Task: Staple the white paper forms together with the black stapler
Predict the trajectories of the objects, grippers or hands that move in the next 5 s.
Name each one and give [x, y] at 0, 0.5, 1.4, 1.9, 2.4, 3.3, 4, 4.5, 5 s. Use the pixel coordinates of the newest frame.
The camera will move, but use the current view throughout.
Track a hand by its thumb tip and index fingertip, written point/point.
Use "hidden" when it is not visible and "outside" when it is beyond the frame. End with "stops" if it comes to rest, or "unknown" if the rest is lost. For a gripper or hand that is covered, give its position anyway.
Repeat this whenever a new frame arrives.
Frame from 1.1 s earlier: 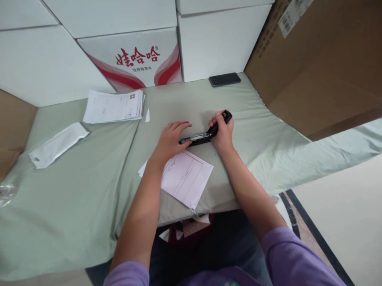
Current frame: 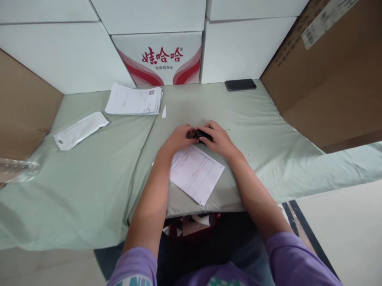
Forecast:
black stapler: [199, 135] [202, 137] [208, 136] [205, 140] stops
set of white paper forms: [195, 172] [189, 169] [199, 171] [199, 178] stops
left hand: [198, 140]/[198, 136] [172, 139]/[167, 139] [191, 148]/[195, 142] [189, 144]/[193, 148] [191, 143]/[192, 143] [194, 133]/[195, 139] [195, 137]/[197, 139] [195, 138]/[196, 139] [195, 138]/[195, 141]
right hand: [201, 138]/[194, 129] [201, 138]/[195, 130] [203, 138]/[199, 132] [201, 142]/[197, 136] [196, 125]/[194, 127] stops

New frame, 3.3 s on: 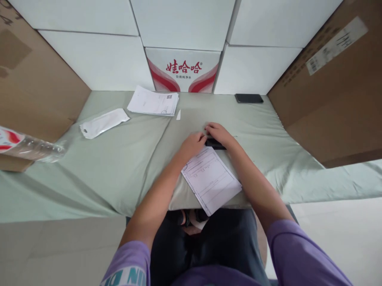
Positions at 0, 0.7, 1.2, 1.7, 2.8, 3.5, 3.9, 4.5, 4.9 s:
black stapler: [215, 143] [212, 145] [214, 143] [215, 144] [211, 141] [214, 143] [224, 142] stops
left hand: [206, 136]/[206, 141] [206, 140]/[208, 141] [206, 140]/[207, 142] [206, 141]/[205, 143] [207, 140]/[208, 141] [213, 148]/[208, 148] [213, 149]/[210, 147] [213, 148]/[214, 148] [212, 146]/[211, 147]
right hand: [207, 128]/[206, 133] [206, 131]/[203, 132] [206, 129]/[204, 132] [207, 129]/[205, 133] [208, 143]/[206, 140] [217, 126]/[221, 139] [239, 115]/[235, 131] [231, 118]/[231, 134] [232, 118]/[231, 133]

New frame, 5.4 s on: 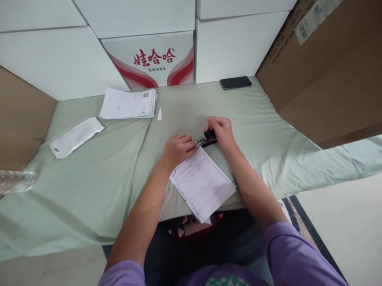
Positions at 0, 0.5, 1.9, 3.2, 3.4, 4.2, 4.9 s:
black stapler: [207, 139] [206, 140] [202, 141] [198, 140] [198, 140] stops
strip of metal staples: hidden hidden [185, 148] [96, 136] [68, 148] [56, 153] [51, 155]
left hand: [198, 147]/[194, 149] [196, 147]/[201, 144] [195, 146]/[195, 147] [106, 134]/[110, 133] [75, 143]/[77, 141] [57, 155]/[61, 153] [180, 154]/[178, 152]
right hand: [207, 115]/[212, 131] [202, 118]/[208, 133] [198, 122]/[205, 135] [199, 124]/[205, 134] [198, 125]/[203, 134] [199, 125]/[202, 133] [195, 130]/[204, 138]

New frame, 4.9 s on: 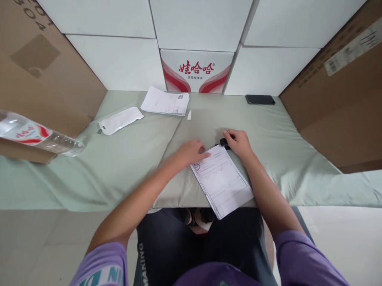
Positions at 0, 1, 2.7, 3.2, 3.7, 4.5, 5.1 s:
black stapler: [225, 144] [226, 145] [242, 140] [230, 145] stops
set of white paper forms: [221, 180] [221, 179] [223, 180] [223, 180] [218, 178] [215, 173] [196, 127]
left hand: [206, 152]/[202, 150] [211, 149]/[214, 149] [233, 132]/[231, 138] [209, 136]/[211, 137] [215, 151]/[212, 150] [211, 141]/[207, 143] [163, 109]/[162, 110]
right hand: [223, 133]/[229, 141] [228, 128]/[231, 136] [227, 122]/[218, 129] [223, 112]/[219, 118] [242, 106]/[240, 112] [240, 106]/[237, 112] [220, 122]/[217, 111]

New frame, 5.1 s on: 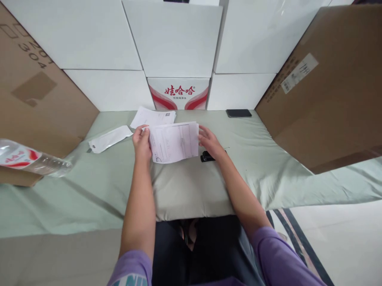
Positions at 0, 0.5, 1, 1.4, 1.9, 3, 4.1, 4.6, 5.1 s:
black stapler: [207, 156] [207, 156] [207, 156] [207, 156] [207, 156] [209, 154] [218, 140] [205, 147] [205, 148]
set of white paper forms: [174, 142] [178, 147] [182, 138] [185, 136] [187, 136] [183, 135] [187, 145] [194, 160] [193, 160]
left hand: [148, 128]/[148, 128] [155, 128]/[155, 129] [167, 133]/[166, 132] [172, 135]/[171, 134] [175, 137]/[174, 136] [167, 136]/[169, 136] [172, 144]/[173, 145] [190, 142]/[190, 138] [198, 148]/[198, 146]
right hand: [199, 135]/[197, 126] [196, 139]/[199, 127] [199, 136]/[198, 134] [201, 137]/[200, 139] [202, 138]/[202, 141] [207, 153]/[208, 153] [219, 133]/[217, 137] [203, 146]/[201, 143] [202, 149]/[199, 145]

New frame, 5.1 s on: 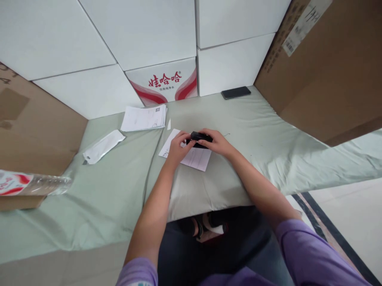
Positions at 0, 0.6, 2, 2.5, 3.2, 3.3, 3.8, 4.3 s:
black stapler: [199, 140] [198, 139] [204, 132] [210, 126] [212, 127] [211, 128] [212, 131] [207, 130]
set of white paper forms: [191, 155] [191, 155] [191, 150] [197, 155] [196, 156] [196, 156] [195, 155] [173, 134]
left hand: [194, 141]/[194, 139] [194, 140]/[195, 138] [180, 140]/[171, 131] [180, 145]/[179, 139] [180, 144]/[180, 142] [180, 144]/[180, 143] [180, 143]/[179, 139] [149, 130]/[145, 122]
right hand: [198, 142]/[195, 138] [197, 141]/[195, 137] [203, 132]/[202, 128] [209, 127]/[209, 123] [210, 127]/[210, 123] [209, 129]/[208, 124] [210, 124]/[209, 127] [207, 124]/[211, 134]

